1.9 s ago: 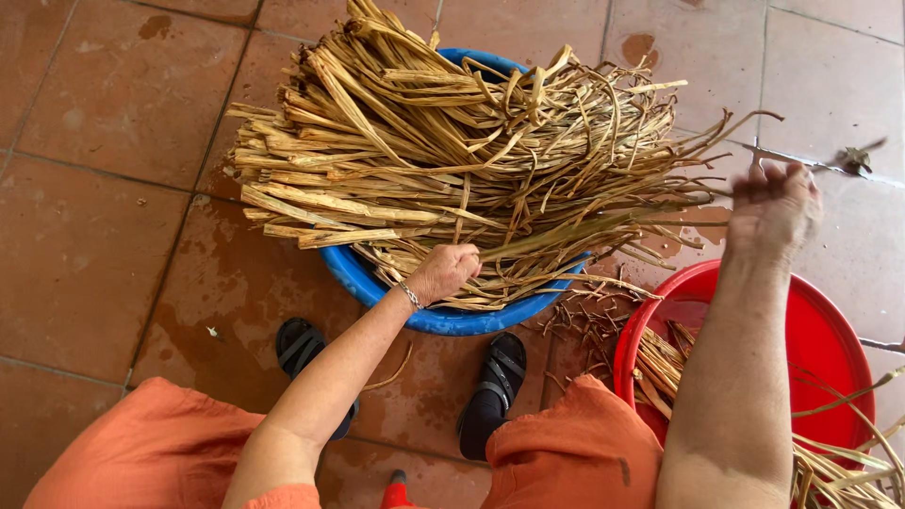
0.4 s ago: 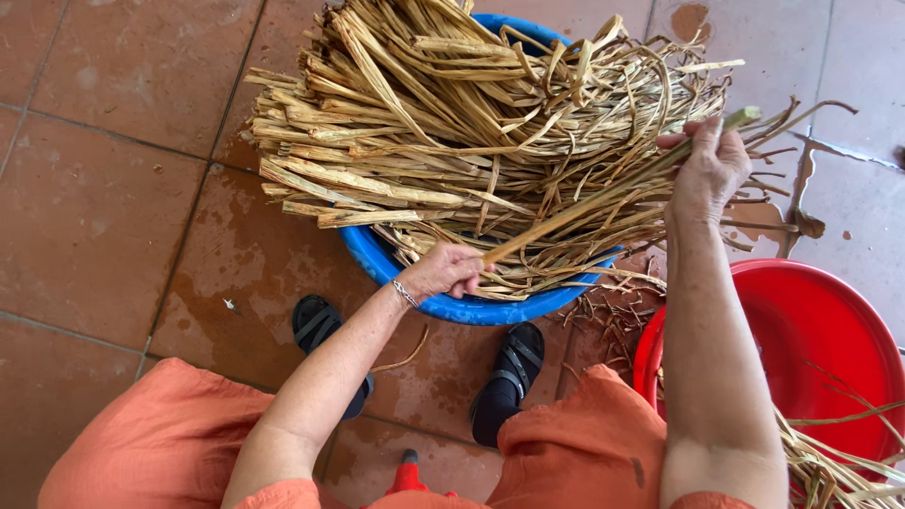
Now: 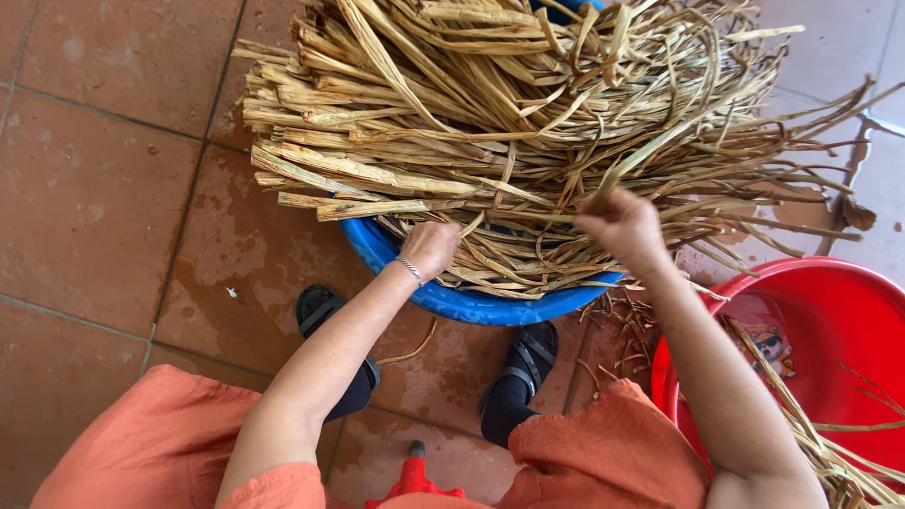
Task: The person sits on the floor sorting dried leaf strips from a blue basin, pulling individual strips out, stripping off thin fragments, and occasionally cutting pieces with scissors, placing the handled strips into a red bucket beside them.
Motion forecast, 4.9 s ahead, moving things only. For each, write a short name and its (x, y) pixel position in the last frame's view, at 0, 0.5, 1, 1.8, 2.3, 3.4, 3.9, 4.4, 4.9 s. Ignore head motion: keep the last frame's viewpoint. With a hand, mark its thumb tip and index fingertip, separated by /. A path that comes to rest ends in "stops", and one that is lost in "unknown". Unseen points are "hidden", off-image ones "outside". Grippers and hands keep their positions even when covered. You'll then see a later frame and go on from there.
greenish-tipped dried leaf strip: (611, 181) (597, 216) (584, 251) outside hidden hidden hidden hidden hidden
tan dried leaf strip: hidden hidden hidden hidden (495, 328) (597, 300) (603, 283) (617, 252) (557, 242)
left hand: (455, 239)/(464, 228) (467, 212)/(479, 196) (423, 265)/(438, 260) (457, 308)/(458, 302) (434, 301)/(433, 299) (561, 326)/(569, 316) (547, 314)/(540, 334) (522, 305)/(514, 327) (472, 305)/(474, 319)
right hand: (576, 216)/(581, 202) (506, 228)/(505, 208) (576, 259)/(575, 241) outside outside (596, 312)/(572, 303) (689, 211)/(670, 217) (759, 161)/(744, 163) (693, 196)/(671, 188)

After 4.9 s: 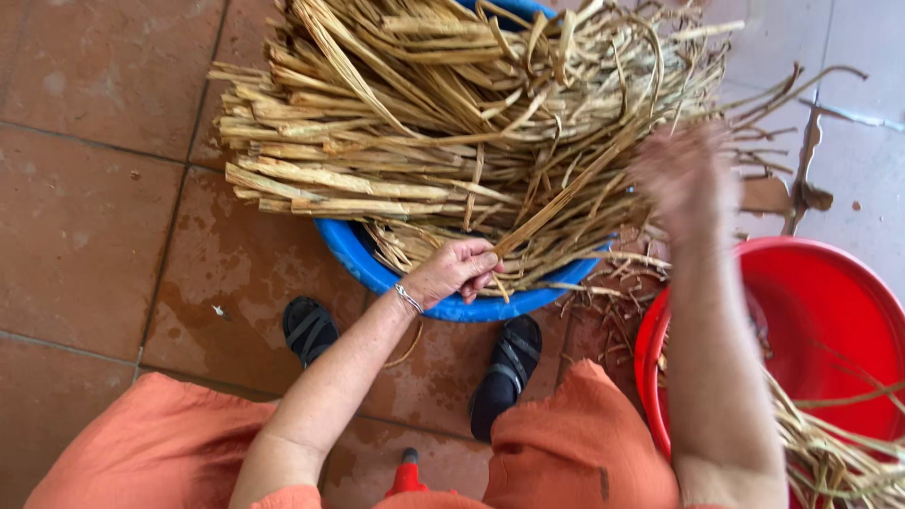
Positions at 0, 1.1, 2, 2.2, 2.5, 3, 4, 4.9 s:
tan dried leaf strip: (580, 184) (577, 202) (532, 202) (586, 204) (761, 324) (811, 465) hidden hidden
pale dried leaf strip: hidden hidden hidden hidden hidden (501, 274) (527, 256) (546, 265)
left hand: (495, 257)/(498, 273) (437, 251)/(448, 240) (427, 225)/(424, 223) (433, 238)/(431, 229) (471, 271)/(475, 262) (494, 271)/(489, 264) (430, 273)/(439, 269) (445, 302)/(451, 293)
right hand: (718, 121)/(691, 122) (621, 163)/(613, 171) (528, 197)/(529, 192) (592, 203)/(586, 200) (855, 345)/(819, 336) (843, 472)/(824, 456) (589, 215)/(559, 204) (608, 225)/(582, 213)

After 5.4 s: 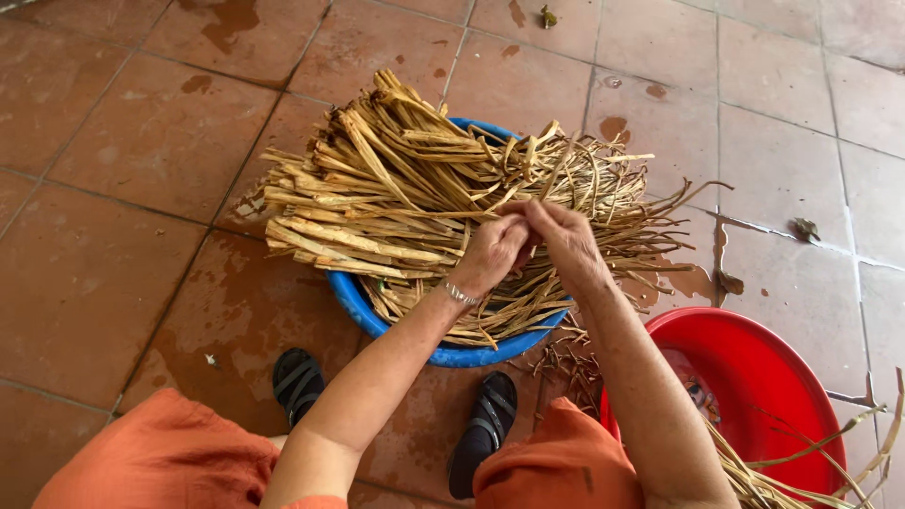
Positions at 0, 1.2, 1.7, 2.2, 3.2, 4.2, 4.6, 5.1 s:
pale dried leaf strip: (542, 195) (530, 213) (537, 223) (558, 228) hidden (822, 466) (796, 483) hidden
long wide pale dried leaf strip: hidden hidden hidden hidden hidden (367, 262) (373, 251) (423, 238)
left hand: (524, 224)/(535, 233) (481, 258)/(484, 270) (503, 262)/(505, 278) (481, 285)/(482, 301) (415, 287)/(421, 283) (412, 281)/(398, 282) (344, 245)/(338, 242) (356, 260)/(360, 254)
right hand: (531, 201)/(508, 206) (543, 198)/(536, 219) (558, 190)/(543, 203) (604, 183)/(587, 194) (446, 289)/(450, 286) (845, 471)/outside (831, 501)/outside (609, 353)/(590, 354)

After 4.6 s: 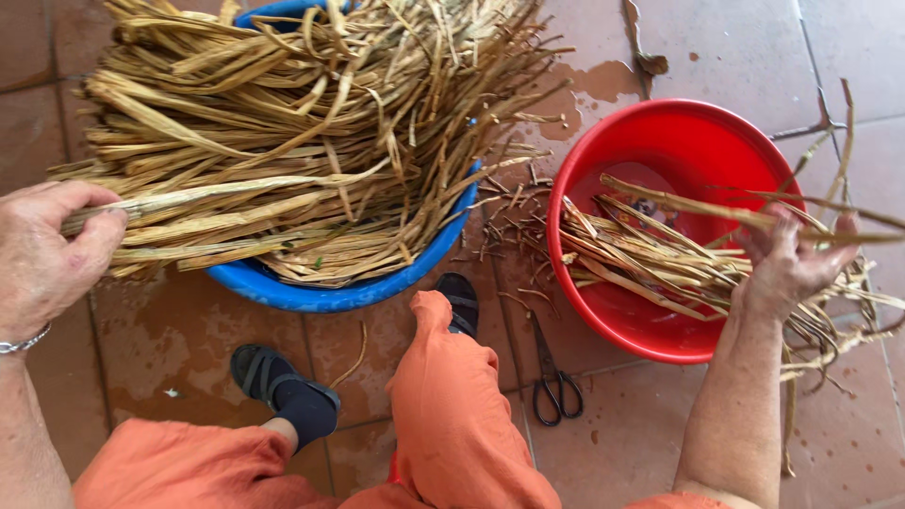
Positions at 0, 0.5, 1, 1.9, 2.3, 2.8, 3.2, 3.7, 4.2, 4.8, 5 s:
long wide pale dried leaf strip: (177, 197) (223, 153) (331, 137) (338, 74) (397, 91) (434, 110) (439, 141) (369, 129) (347, 129) (328, 135) (336, 131)
left hand: (126, 207)/(120, 207) (157, 218)/(159, 209) (292, 215)/(297, 194) (314, 115)/(329, 139) (350, 129)/(360, 154) (370, 180)/(375, 196) (363, 218)/(366, 238) (336, 207)/(346, 223) (288, 213)/(278, 177) (216, 179)/(208, 176) (271, 197)/(279, 207)
right hand: (784, 218)/(853, 216) (517, 179)/(505, 189) outside outside outside outside outside outside (305, 173)/(288, 162) (289, 148)/(294, 150) (301, 135)/(303, 133)

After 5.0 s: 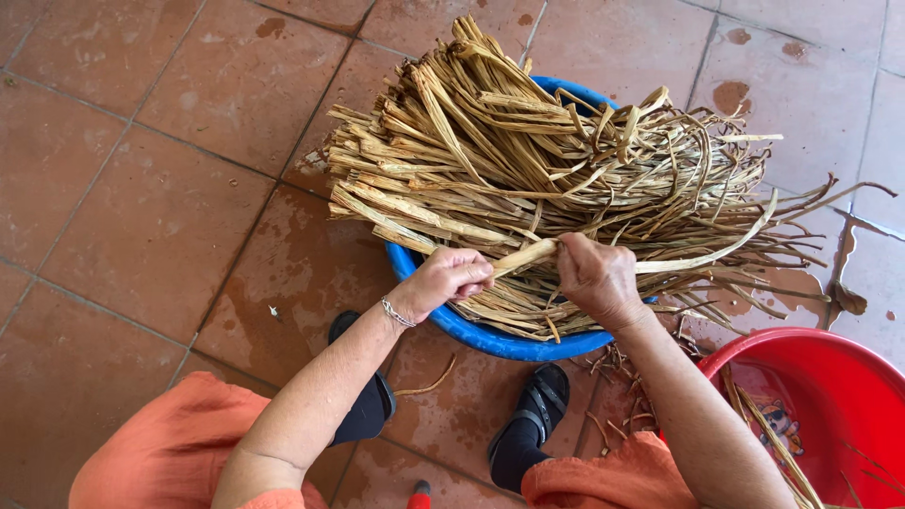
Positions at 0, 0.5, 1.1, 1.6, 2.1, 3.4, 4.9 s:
long wide pale dried leaf strip: (594, 259) (596, 259) (600, 255) (601, 250) (612, 252) (640, 175) (665, 213)
left hand: (488, 270)/(488, 282) (492, 232)/(487, 231) (501, 237)/(494, 228) (517, 251)/(526, 250) (550, 275)/(544, 235) (563, 249)/(567, 234) (495, 275)/(491, 274)
right hand: (561, 244)/(563, 242) (558, 247)/(558, 242) (557, 250)/(558, 237) (560, 243)/(561, 241) (552, 250)/(559, 252) (612, 182)/(568, 191) (708, 173)/(689, 181)

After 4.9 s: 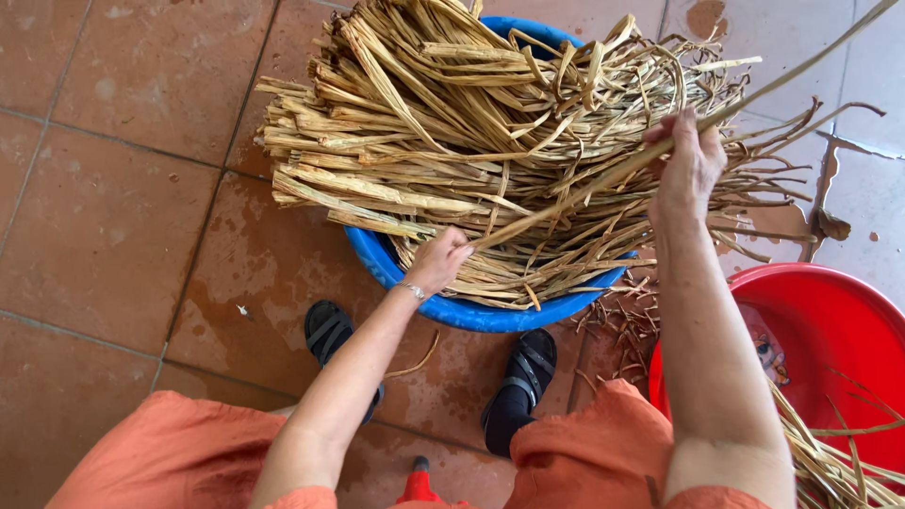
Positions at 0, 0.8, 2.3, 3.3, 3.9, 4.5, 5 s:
long wide pale dried leaf strip: (643, 158) (493, 258) (838, 506) hidden hidden hidden hidden
olive-brown dried leaf strip: hidden hidden (542, 266) (645, 272) (680, 245) (721, 235) (709, 244)
left hand: (468, 245)/(464, 244) (447, 245)/(464, 223) (520, 296)/(531, 282) (617, 287)/(612, 288) (609, 276)/(597, 280) (561, 277)/(555, 293) (554, 286)/(544, 300)
right hand: (688, 108)/(668, 119) (495, 244)/(482, 226) (810, 480)/(783, 485) (678, 250)/(654, 255) (820, 186)/(794, 187) outside (694, 243)/(682, 234)

